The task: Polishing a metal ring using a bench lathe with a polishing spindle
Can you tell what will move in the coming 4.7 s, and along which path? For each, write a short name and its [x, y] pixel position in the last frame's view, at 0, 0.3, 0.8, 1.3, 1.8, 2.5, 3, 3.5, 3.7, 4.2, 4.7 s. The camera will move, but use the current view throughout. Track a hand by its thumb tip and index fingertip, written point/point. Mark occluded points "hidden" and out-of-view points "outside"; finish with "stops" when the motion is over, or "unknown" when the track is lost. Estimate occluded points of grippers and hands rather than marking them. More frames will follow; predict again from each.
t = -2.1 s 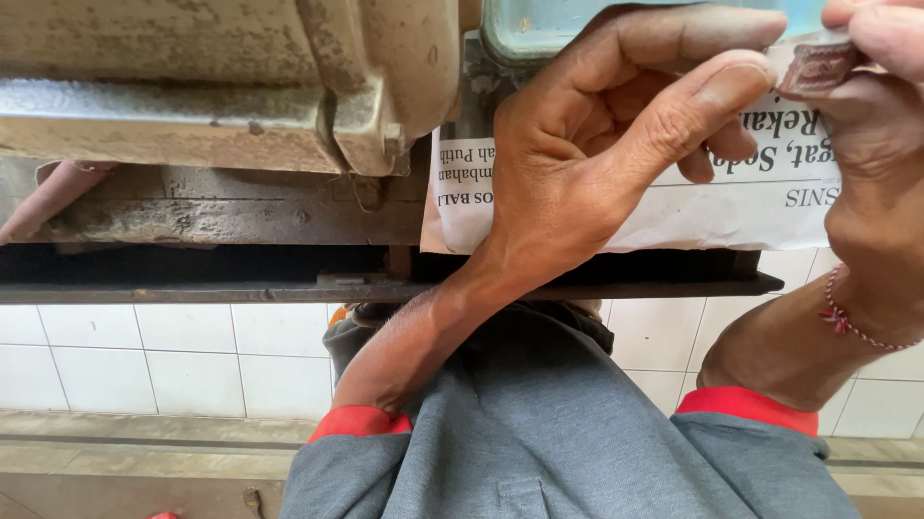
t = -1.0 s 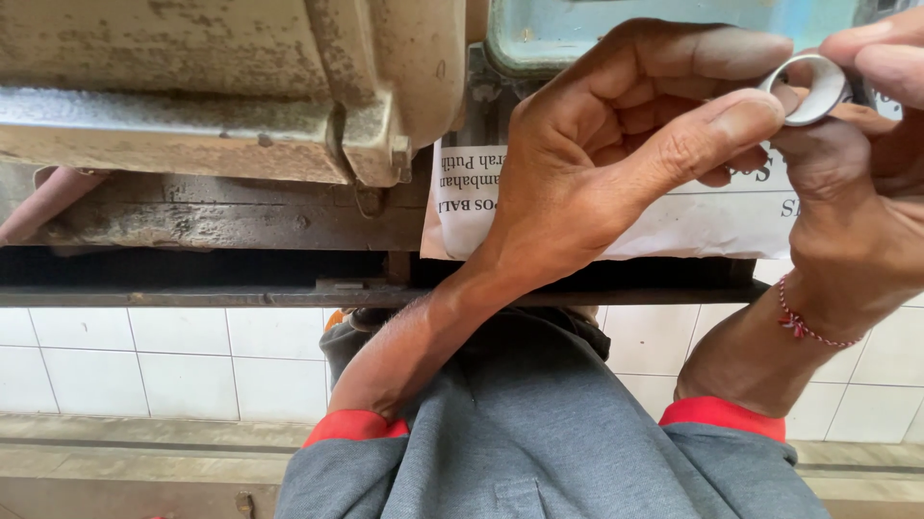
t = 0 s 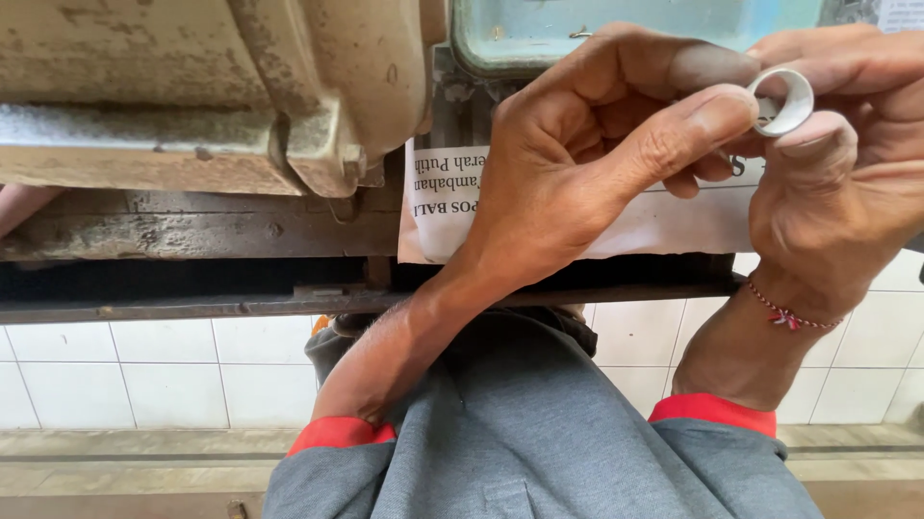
silver metal ring: [780, 101] [782, 102] [786, 99] [802, 88] outside outside outside outside outside outside outside
left hand: [734, 117]/[738, 84] [738, 122]/[747, 81] [736, 118]/[753, 61] [730, 97]/[747, 65] [722, 82]/[735, 65] [704, 88]/[714, 84] [696, 94]/[709, 84] [691, 96]/[708, 85] stops
right hand: [817, 127]/[777, 90] [815, 136]/[795, 83] [802, 135]/[793, 59] [782, 101]/[812, 51] [840, 22]/[783, 47] outside/[771, 33] outside/[742, 4] [742, 2]/[738, 28] outside/[742, 29] [746, 7]/[736, 56] outside/[762, 64]

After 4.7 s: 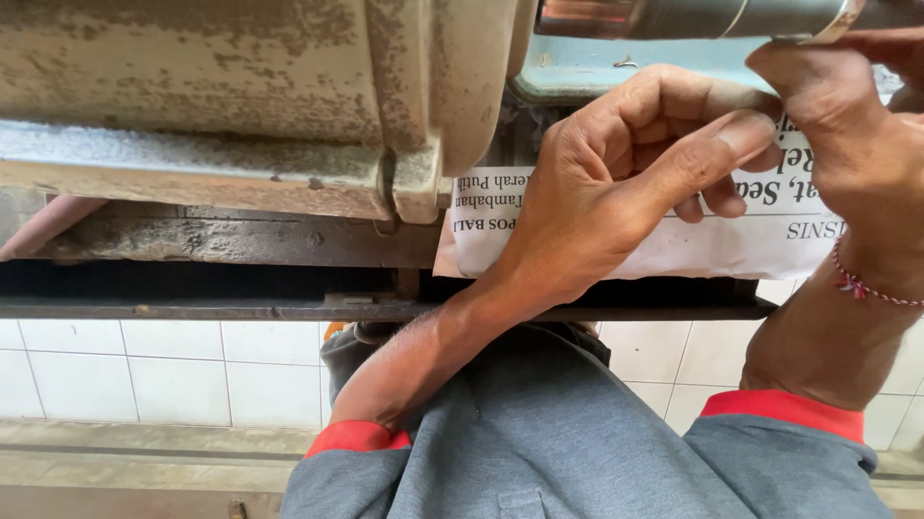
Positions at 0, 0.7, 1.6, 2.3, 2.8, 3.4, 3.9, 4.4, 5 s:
left hand: [747, 136]/[757, 120] [747, 136]/[760, 122] [743, 136]/[763, 117] [744, 134]/[763, 115] [745, 137]/[766, 113] [741, 134]/[763, 118] [739, 137]/[755, 114] [734, 119]/[745, 41] [736, 121]/[753, 36]
right hand: [794, 29]/[797, 97] [787, 34]/[786, 74] [772, 50]/[787, 129] [770, 49]/[789, 139] [765, 46]/[785, 139] [751, 50]/[780, 146] [751, 57]/[801, 132] [778, 104]/[759, 51] [765, 70]/[730, 101]

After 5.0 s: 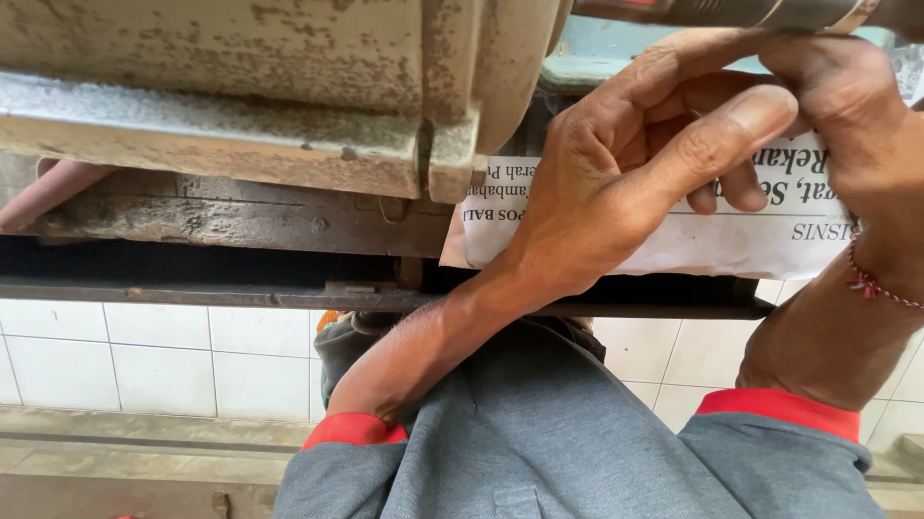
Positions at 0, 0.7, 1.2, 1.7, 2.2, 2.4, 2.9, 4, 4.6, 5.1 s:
right hand: [785, 69]/[746, 100] [790, 81]/[773, 101] [776, 43]/[780, 178] [782, 45]/[780, 139] [812, 49]/[793, 58] [802, 44]/[791, 110] [808, 45]/[762, 141] [794, 99]/[787, 64] [782, 67]/[794, 141] [776, 67]/[776, 143]

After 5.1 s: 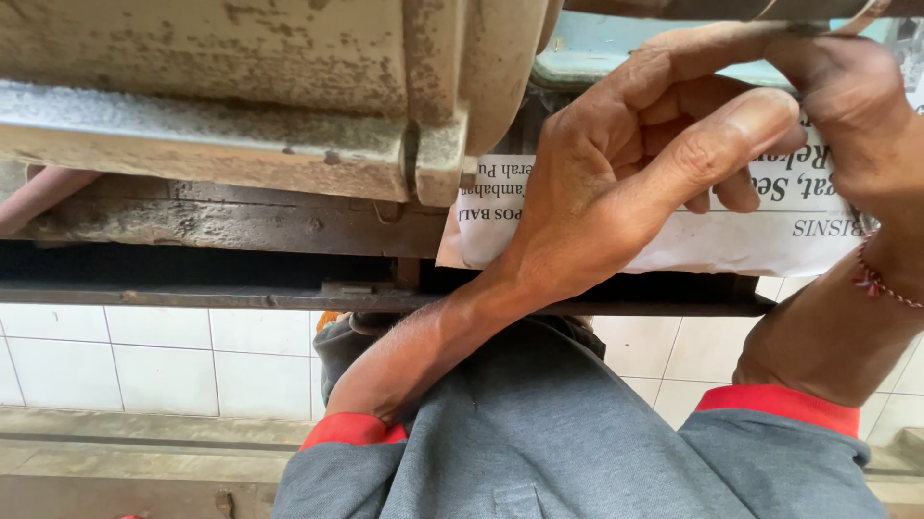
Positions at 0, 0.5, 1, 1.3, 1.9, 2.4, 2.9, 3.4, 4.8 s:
silver metal ring: [863, 16] [862, 9] [864, 11] [861, 13] [866, 13] outside [877, 95] [877, 111] [861, 122]
left hand: [764, 115]/[784, 38] [759, 114]/[785, 38] [760, 110]/[785, 35] [760, 113]/[787, 38] [762, 115]/[791, 40] [818, 158]/[855, 93] [820, 149]/[854, 89] [813, 163]/[830, 75] [809, 154]/[839, 71]
right hand: [777, 57]/[777, 136] [781, 57]/[763, 131] [774, 51]/[749, 132] [782, 43]/[744, 143] [790, 54]/[721, 76] [898, 87]/outside [839, 102]/[922, 60] [853, 96]/[890, 67] [840, 112]/[897, 82]

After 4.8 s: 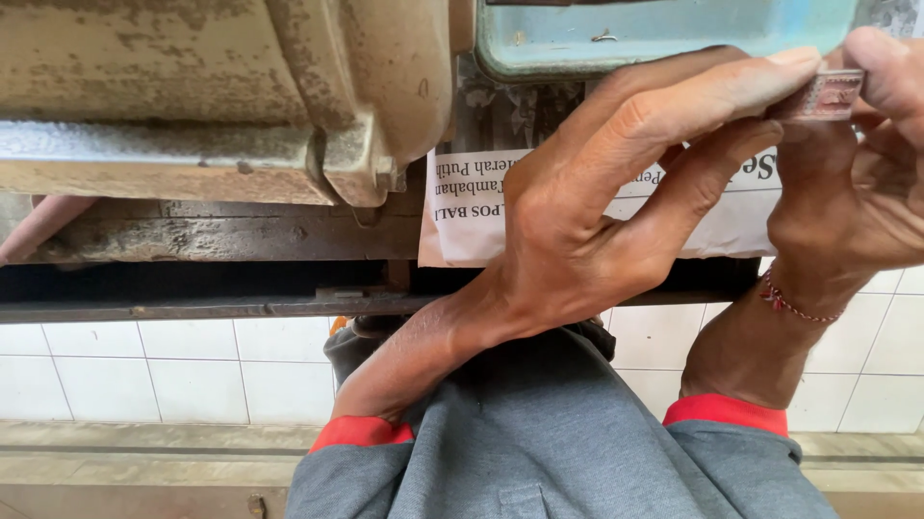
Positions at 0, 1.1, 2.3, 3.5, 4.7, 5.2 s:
silver metal ring: [820, 95] [800, 97] outside outside outside outside
left hand: [756, 133]/[775, 47] [757, 110]/[790, 70] [730, 99]/[777, 72] [723, 108]/[765, 84] [721, 112]/[756, 98] [720, 114]/[755, 99]
right hand: [810, 86]/[864, 51] [787, 116]/[869, 63] outside outside outside outside

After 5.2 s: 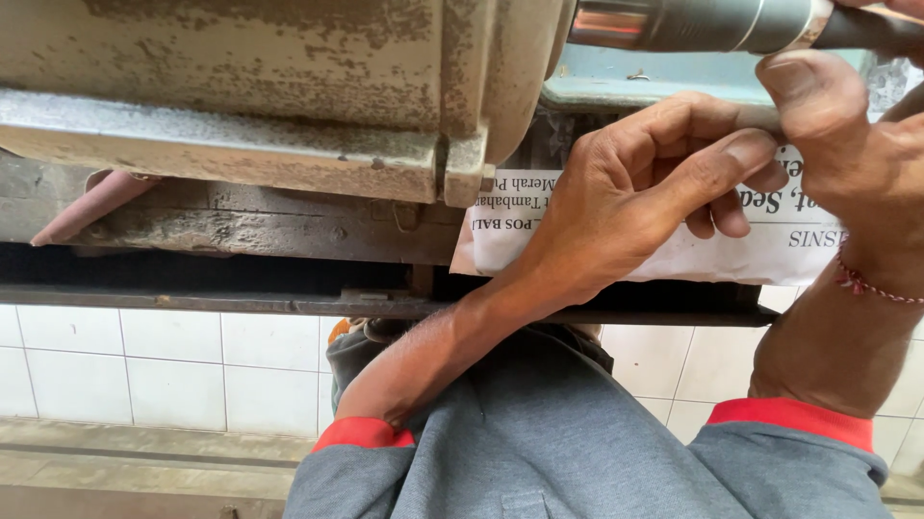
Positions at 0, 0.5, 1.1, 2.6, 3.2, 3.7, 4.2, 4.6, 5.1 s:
left hand: [751, 151]/[778, 141] [749, 150]/[776, 142] [752, 151]/[776, 140] [741, 142]/[771, 121] [726, 128]/[759, 96] [728, 131]/[758, 94] [713, 125]/[730, 63] stops
right hand: [809, 42]/[863, 4] [807, 40]/[872, 149] [775, 59]/[792, 159] [811, 54]/[877, 159] [764, 65]/[766, 184] [776, 58]/[774, 151] [803, 52]/[811, 53] [773, 50]/[709, 60] [760, 57]/[705, 141]

